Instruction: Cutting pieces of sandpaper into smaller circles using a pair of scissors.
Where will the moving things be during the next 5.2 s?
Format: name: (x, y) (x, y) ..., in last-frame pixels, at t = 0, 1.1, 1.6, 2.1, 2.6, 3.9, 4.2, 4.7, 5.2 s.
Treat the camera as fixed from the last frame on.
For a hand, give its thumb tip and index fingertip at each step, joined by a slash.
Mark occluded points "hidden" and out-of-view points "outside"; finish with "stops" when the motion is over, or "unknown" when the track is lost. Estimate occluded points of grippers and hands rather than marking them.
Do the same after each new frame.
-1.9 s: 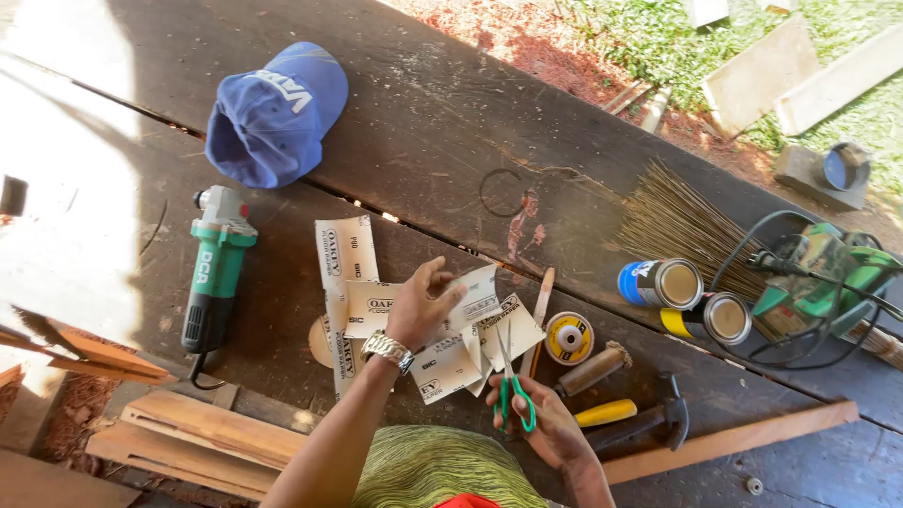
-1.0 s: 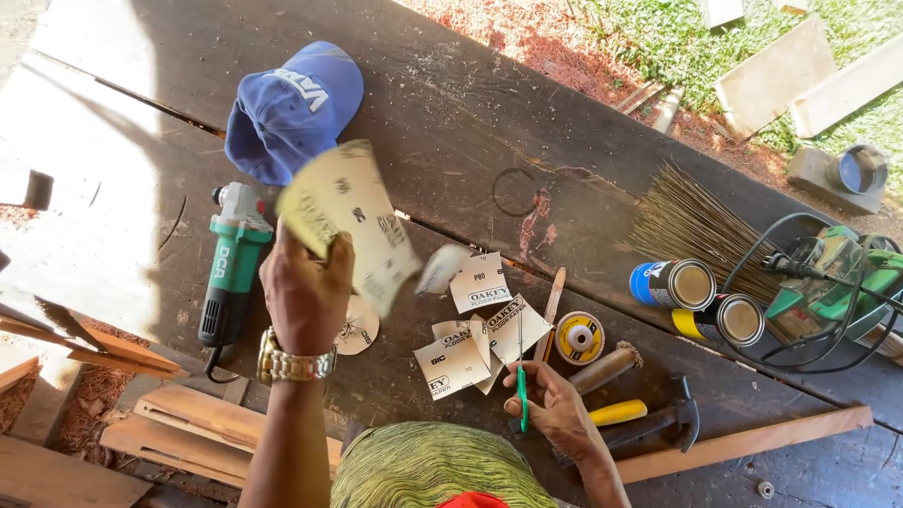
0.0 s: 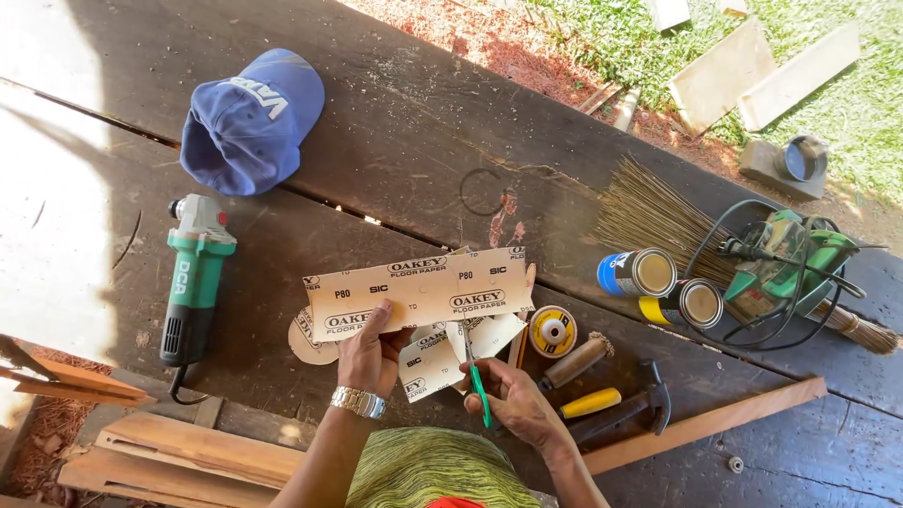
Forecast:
green-handled scissors: (476, 375) (480, 362) (486, 359) (488, 357) (491, 358) (493, 345) (497, 345) (503, 375) (468, 376)
large P80 sandpaper piece: (419, 292) (425, 295) (438, 299) (440, 297) (445, 298) (446, 300) (446, 313) (414, 307) (442, 300)
left hand: (384, 304)/(380, 300) (389, 304)/(387, 303) (401, 305)/(391, 302) (402, 304)/(397, 300) (405, 306)/(400, 302) (410, 313)/(403, 308) (416, 327)/(407, 319) (394, 320)/(404, 319) (425, 313)/(420, 311)
right hand: (467, 401)/(461, 369) (472, 382)/(467, 356) (475, 379)/(473, 352) (477, 378)/(476, 349) (481, 381)/(478, 349) (486, 364)/(483, 342) (490, 359)/(490, 344) (504, 399)/(492, 377) (458, 405)/(455, 372)

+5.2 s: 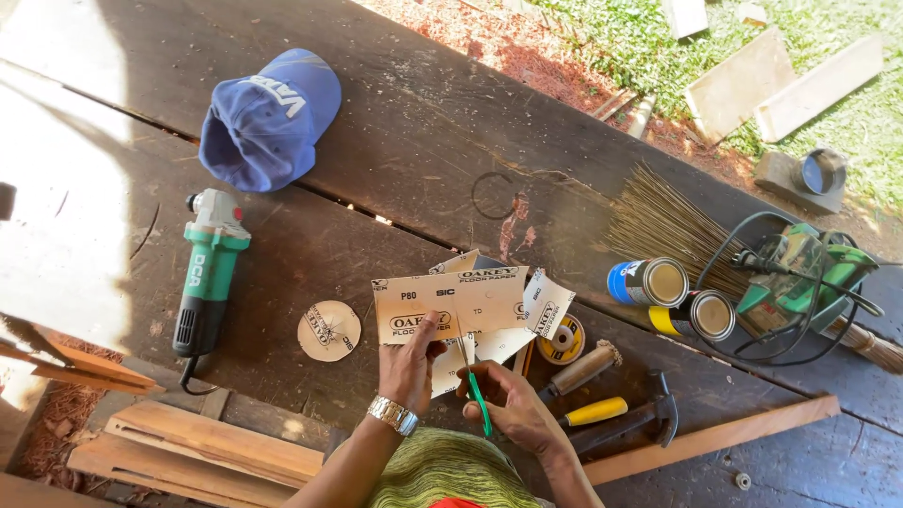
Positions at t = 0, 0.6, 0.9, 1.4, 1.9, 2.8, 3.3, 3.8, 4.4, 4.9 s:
green-handled scissors: (473, 381) (473, 375) (474, 375) (474, 371) (475, 362) (482, 358) (486, 355) (492, 373) stops
large P80 sandpaper piece: (449, 303) (451, 306) (451, 307) (451, 304) (454, 305) (453, 312) (438, 326) (436, 334) (451, 321) (454, 319)
tan Oakey sandpaper offcut: hidden hidden hidden hidden hidden hidden (514, 314) (417, 298) stops
left hand: (431, 316)/(426, 314) (432, 318)/(433, 317) (433, 319)/(435, 317) (437, 318)/(437, 319) (440, 317)/(441, 317) (452, 324)/(456, 324) (458, 339)/(459, 334) (443, 348)/(442, 342) (463, 322)/(459, 319) (465, 321)/(466, 320)
right hand: (462, 409)/(459, 376) (463, 405)/(462, 374) (463, 407)/(463, 372) (466, 400)/(466, 372) (467, 388)/(469, 360) (469, 376)/(476, 358) (479, 374)/(477, 350) (483, 397)/(476, 367) (471, 408)/(477, 360) (470, 406)/(475, 357)

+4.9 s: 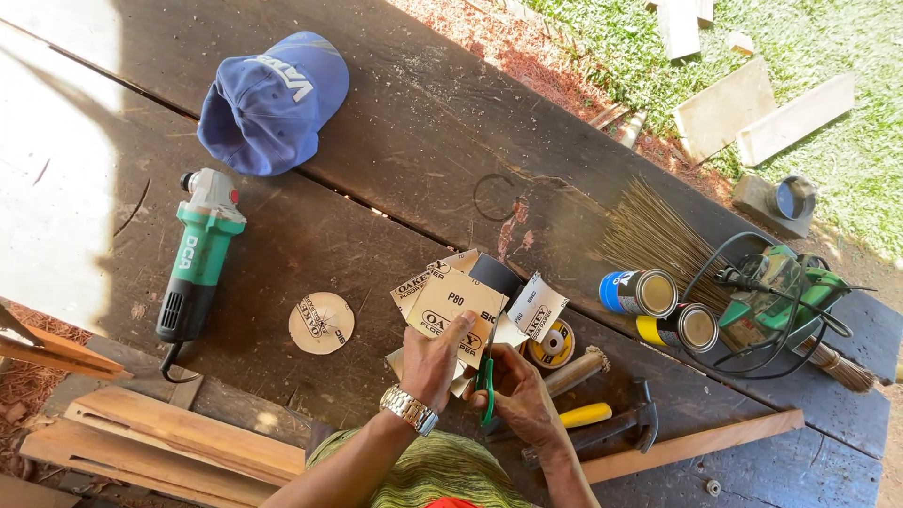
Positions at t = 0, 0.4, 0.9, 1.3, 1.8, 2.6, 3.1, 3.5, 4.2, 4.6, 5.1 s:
left hand: (471, 314)/(469, 313) (471, 314)/(471, 312) (473, 316)/(472, 310) (473, 316)/(465, 307) (473, 315)/(469, 306) (474, 317)/(471, 310) (477, 323)/(474, 315) stops
right hand: (471, 398)/(474, 351) (474, 394)/(473, 353) (476, 394)/(475, 352) (475, 396)/(478, 351) (476, 395)/(478, 352) (478, 391)/(477, 352) (483, 398)/(485, 352) (485, 392)/(487, 357) (485, 398)/(486, 359) (494, 405)/(493, 356) (494, 394)/(492, 358)

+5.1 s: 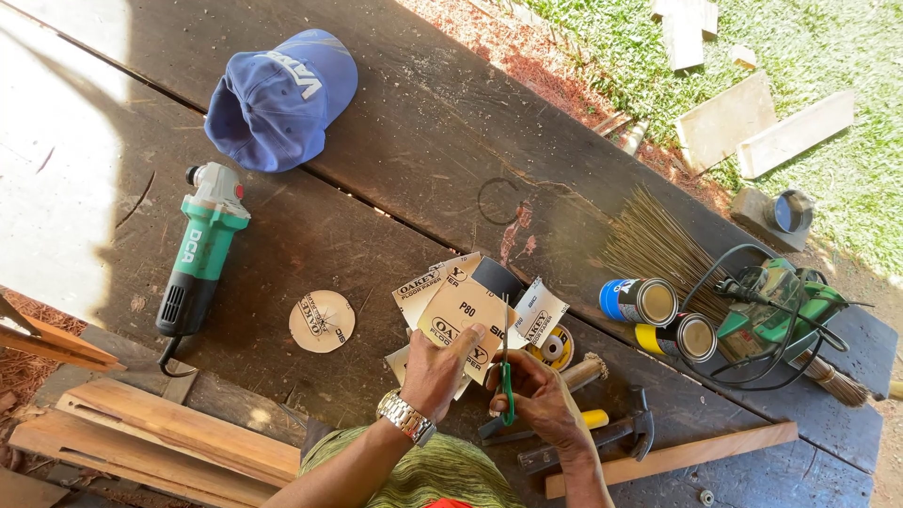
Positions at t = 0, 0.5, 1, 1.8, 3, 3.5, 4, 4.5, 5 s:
green-handled scissors: (505, 370) (513, 371) (514, 373) (516, 371) (525, 356) (507, 370) stops
left hand: (483, 329)/(481, 319) (483, 336)/(484, 326) (482, 340)/(483, 332) (485, 344)/(486, 336) (480, 348)/(478, 331) (471, 328)/(471, 321) (469, 323)/(462, 318) stops
right hand: (493, 395)/(491, 360) (503, 408)/(499, 357) (503, 411)/(499, 362) (503, 404)/(500, 360) (515, 387)/(513, 347) (497, 405)/(492, 360) stops

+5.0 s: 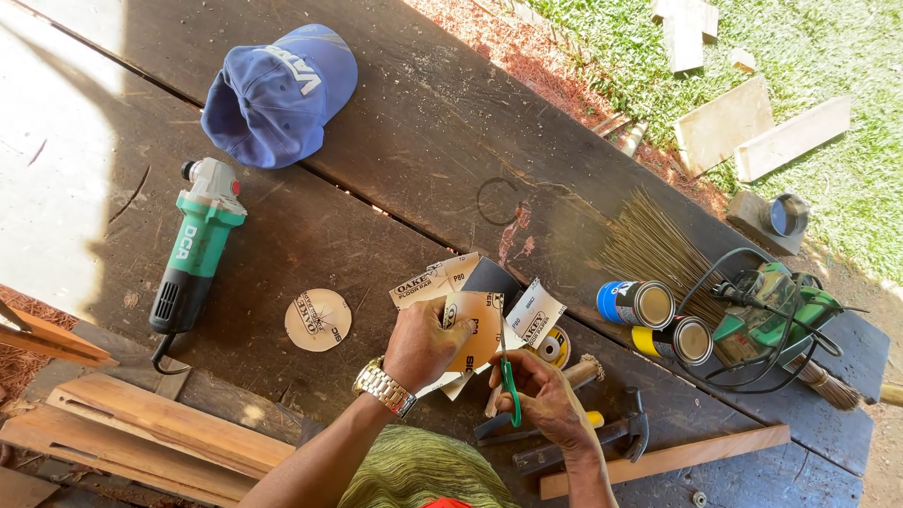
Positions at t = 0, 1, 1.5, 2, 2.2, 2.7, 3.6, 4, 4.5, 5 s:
large P80 sandpaper piece: (471, 329) (471, 332) (470, 338) (468, 346) (465, 350) (461, 357) (455, 366) (452, 365) (450, 369) (445, 369)
left hand: (470, 323)/(463, 321) (474, 329)/(466, 329) (476, 336)/(471, 333) (476, 346)/(470, 340) (473, 349)/(469, 342) (470, 361)/(469, 349) (465, 372)/(464, 364) (463, 371)/(458, 362) (461, 376)/(460, 368) (456, 377)/(460, 367)
right hand: (497, 401)/(490, 359) (500, 398)/(496, 361) (506, 402)/(501, 362) (507, 408)/(502, 364) (507, 411)/(498, 369) (513, 417)/(502, 373) (516, 420)/(503, 379) (512, 417)/(499, 377) (513, 421)/(499, 380) (508, 427)/(494, 388)

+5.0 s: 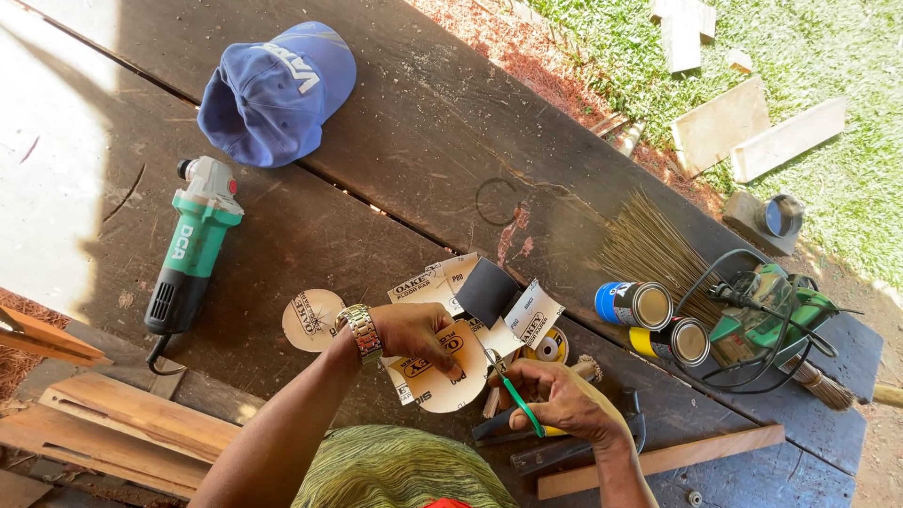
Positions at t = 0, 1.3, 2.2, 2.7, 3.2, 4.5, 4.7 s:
green-handled scissors: (506, 381) (510, 349) (506, 359) (508, 360) (510, 361) (516, 363) (517, 363)
large P80 sandpaper piece: (444, 368) (466, 315) (470, 311) (471, 312) (471, 315) (473, 322) (473, 323)
left hand: (456, 377)/(459, 367) (468, 293)/(464, 293) (468, 288)/(470, 287) (469, 288)/(471, 286) (471, 293)/(474, 289) (479, 298)/(475, 295) (480, 299)/(475, 298)
right hand: (507, 426)/(493, 387) (491, 377)/(496, 340) (491, 387)/(491, 349) (492, 391)/(491, 352) (495, 391)/(496, 352) (506, 394)/(501, 354) (508, 393)/(502, 355)

